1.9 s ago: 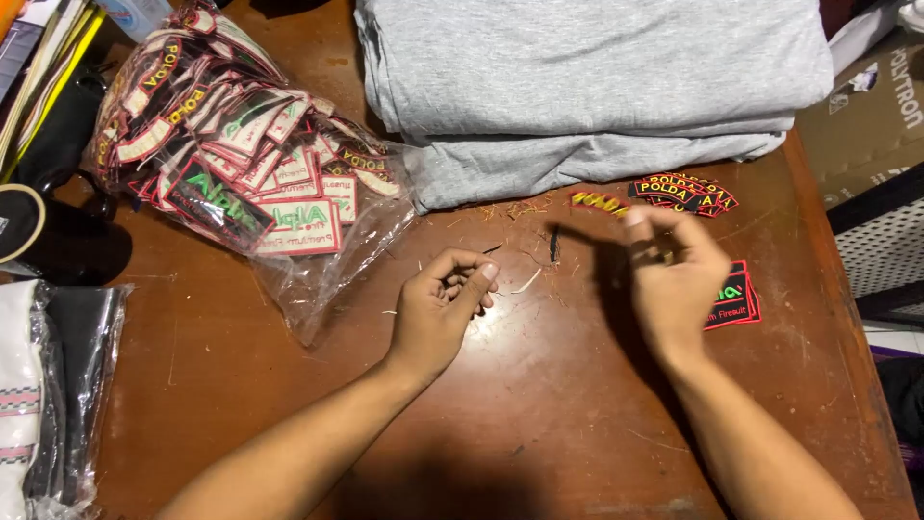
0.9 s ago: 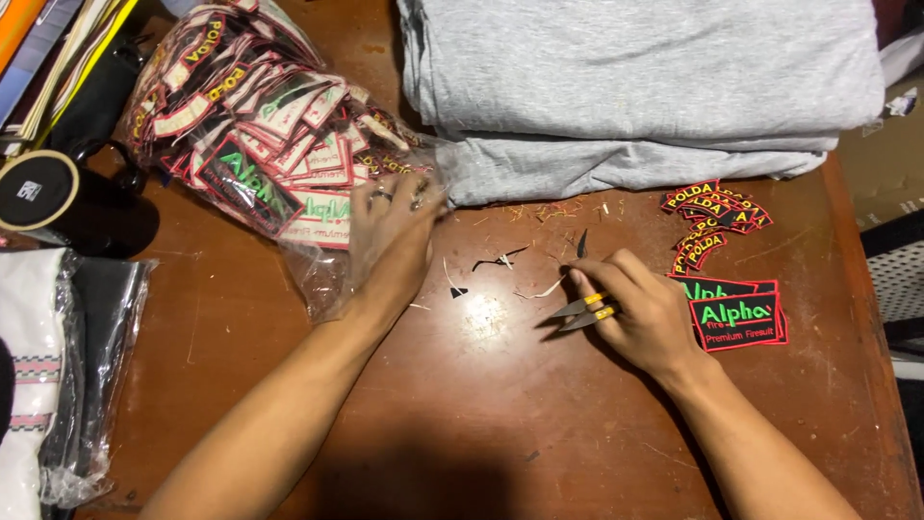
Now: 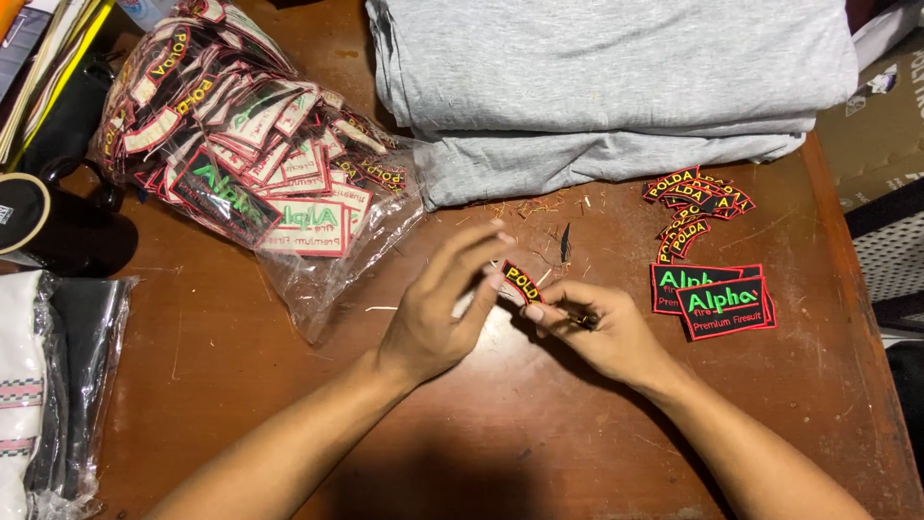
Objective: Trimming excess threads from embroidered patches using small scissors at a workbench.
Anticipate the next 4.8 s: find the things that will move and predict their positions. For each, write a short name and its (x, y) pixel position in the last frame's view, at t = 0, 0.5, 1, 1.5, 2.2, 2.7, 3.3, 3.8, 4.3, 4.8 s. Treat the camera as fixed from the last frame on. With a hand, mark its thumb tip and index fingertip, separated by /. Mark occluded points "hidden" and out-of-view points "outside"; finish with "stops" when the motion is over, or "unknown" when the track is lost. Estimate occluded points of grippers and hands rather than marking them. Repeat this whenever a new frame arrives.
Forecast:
yellow-handled thread snips: (580, 316) (590, 304) (606, 295) (576, 322) (585, 302) (565, 285) (555, 288) stops
curved POLDA patch: (520, 282) (518, 283) (510, 280) (508, 313) (508, 310) (513, 305) (521, 327) stops
left hand: (498, 277)/(513, 242) (498, 270)/(505, 266) (509, 283)/(518, 276) (520, 301)/(524, 303) (519, 296)/(528, 284) (507, 283)/(512, 286) (519, 305)/(525, 310) (521, 313)/(528, 320) stops
right hand: (531, 311)/(527, 314) (539, 292)/(533, 305) (565, 268)/(557, 282) (532, 304)/(531, 304) (548, 276)/(547, 265) (550, 306)/(544, 266) (552, 300)/(540, 274) (546, 306)/(535, 284) (546, 303)/(536, 284) (549, 298)/(538, 283)

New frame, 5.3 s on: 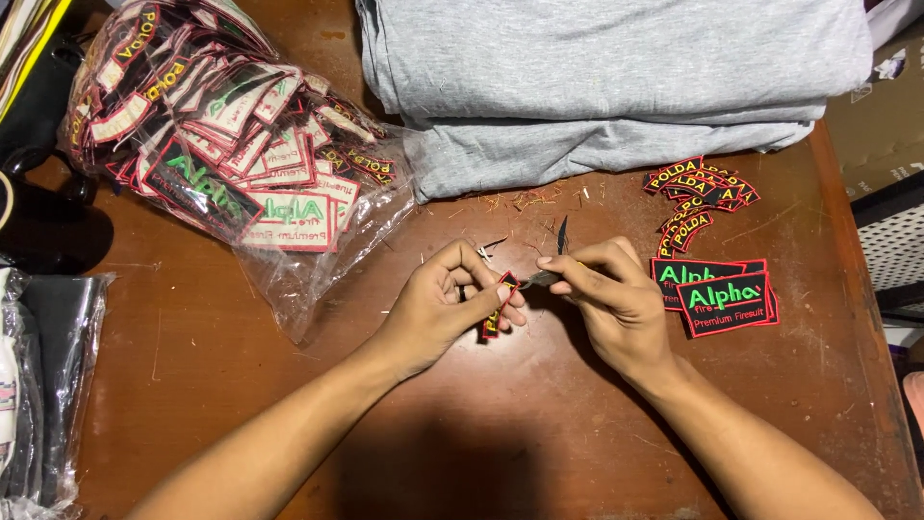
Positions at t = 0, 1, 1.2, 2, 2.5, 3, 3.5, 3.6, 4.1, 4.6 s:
curved POLDA patch: (497, 306) (477, 281) stops
left hand: (511, 293)/(497, 288) (497, 270)/(505, 261) stops

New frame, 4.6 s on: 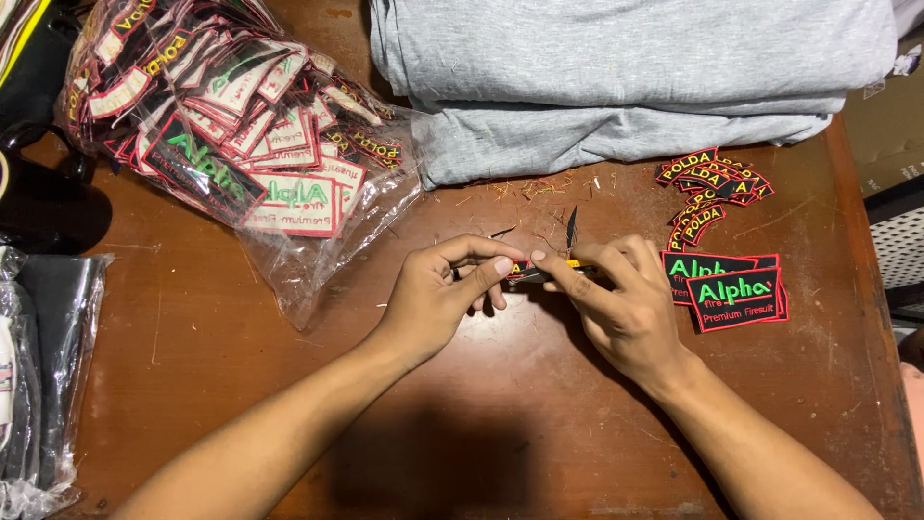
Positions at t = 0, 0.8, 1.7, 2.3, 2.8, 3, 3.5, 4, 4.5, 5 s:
yellow-handled thread snips: (553, 270) (553, 270) (563, 264) (555, 267) (550, 277) (549, 282) (550, 283) (572, 247) (552, 264) (557, 259)
left hand: (509, 263)/(518, 253) (511, 264)/(518, 253) (503, 251)/(512, 239) (506, 262)/(516, 251) (505, 269)/(515, 263) (505, 273)/(516, 270) (507, 274)/(516, 268) (494, 257)/(511, 246) (501, 263)/(510, 238) (499, 269)/(498, 230)
right hand: (553, 285)/(540, 263) (555, 284)/(543, 266) (565, 276)/(553, 256) (563, 277)/(543, 258) (564, 279)/(536, 271) (557, 285)/(535, 278) (555, 292)/(535, 282) (574, 255)/(568, 224) (551, 276)/(543, 249) (553, 271)/(549, 243)

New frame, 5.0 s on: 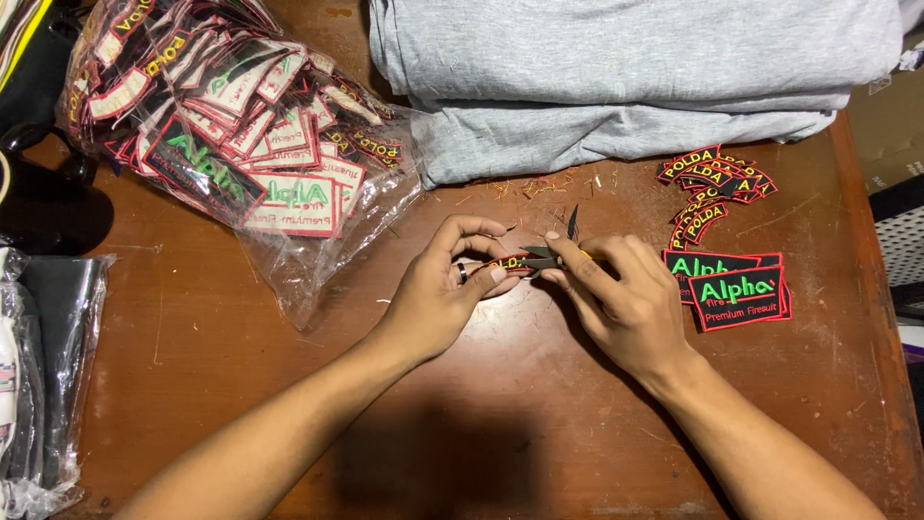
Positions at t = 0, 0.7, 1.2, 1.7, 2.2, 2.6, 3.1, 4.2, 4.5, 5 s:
curved POLDA patch: (502, 264) (503, 257) (506, 271) (509, 272) (518, 278) (517, 280) (520, 279) (515, 276) (518, 279) (521, 281)
left hand: (499, 269)/(498, 229) (503, 257)/(516, 236) (507, 263)/(511, 241) (510, 265)/(514, 248) (516, 275)/(515, 265) stops
right hand: (553, 270)/(549, 243) (551, 272)/(548, 244) (555, 270)/(551, 244) (557, 267)/(554, 243) (551, 275)/(544, 252) (559, 276)/(543, 255) (565, 276)/(539, 253) (551, 280)/(541, 257) stops

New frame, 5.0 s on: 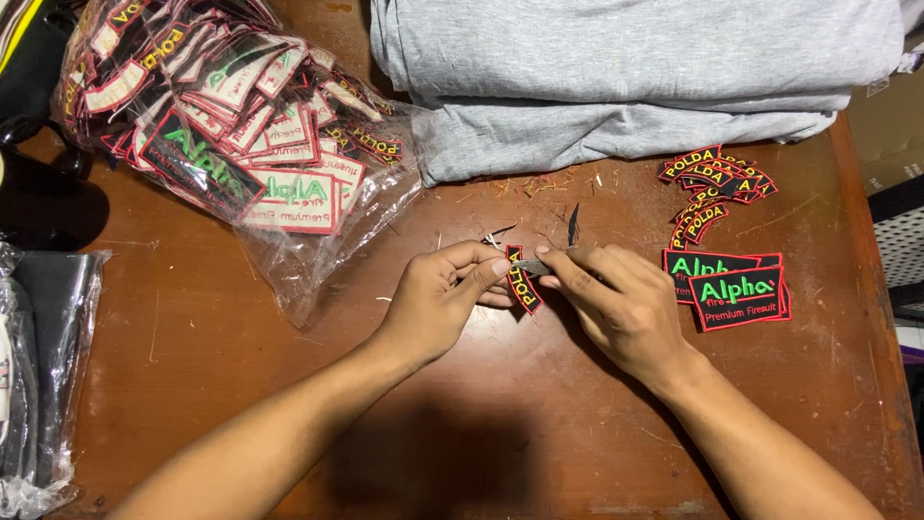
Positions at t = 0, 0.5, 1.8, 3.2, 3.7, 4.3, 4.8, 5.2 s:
yellow-handled thread snips: (553, 266) (582, 247) (566, 256) (578, 247) (566, 259) (567, 264) (558, 267) (555, 270)
curved POLDA patch: (521, 280) (519, 283) (517, 260) (526, 268) (522, 268) (515, 256) (520, 261) (517, 269)
right hand: (552, 279)/(540, 259) (578, 260)/(568, 221) (553, 273)/(546, 243) (569, 257)/(568, 224) (556, 271)/(548, 245) (560, 273)/(551, 242) (551, 280)/(539, 259) (546, 286)/(536, 267)

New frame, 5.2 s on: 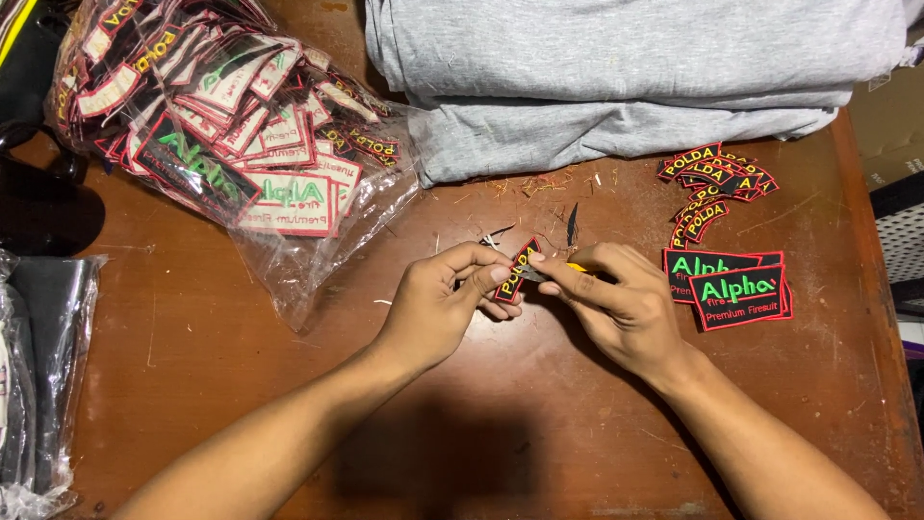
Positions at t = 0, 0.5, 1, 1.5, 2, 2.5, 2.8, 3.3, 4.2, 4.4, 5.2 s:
yellow-handled thread snips: (553, 272) (553, 272) (555, 271) (577, 234) (597, 271) (596, 271) (593, 273) (585, 283) (559, 265) (558, 265) (562, 258)
curved POLDA patch: (515, 270) (514, 275) (518, 273) (523, 267) (532, 284) (531, 286) (529, 289) (532, 298) (523, 281) (525, 278) (520, 270)
left hand: (505, 269)/(515, 267) (504, 271)/(515, 271) (508, 275)/(517, 272) (510, 273)/(519, 267) (518, 285)/(529, 282) (506, 270)/(513, 268) (510, 271)/(524, 262) (513, 293)/(522, 283) (508, 272)/(510, 269) (509, 268)/(511, 259) (504, 261)/(506, 254)
right hand: (544, 287)/(534, 269) (546, 287)/(535, 271) (546, 284)/(536, 271) (587, 240)/(584, 208) (554, 273)/(553, 263) (556, 272)/(554, 263) (556, 276)/(552, 270) (543, 293)/(543, 267) (550, 278)/(546, 251) (547, 278)/(543, 251) (558, 273)/(547, 247)

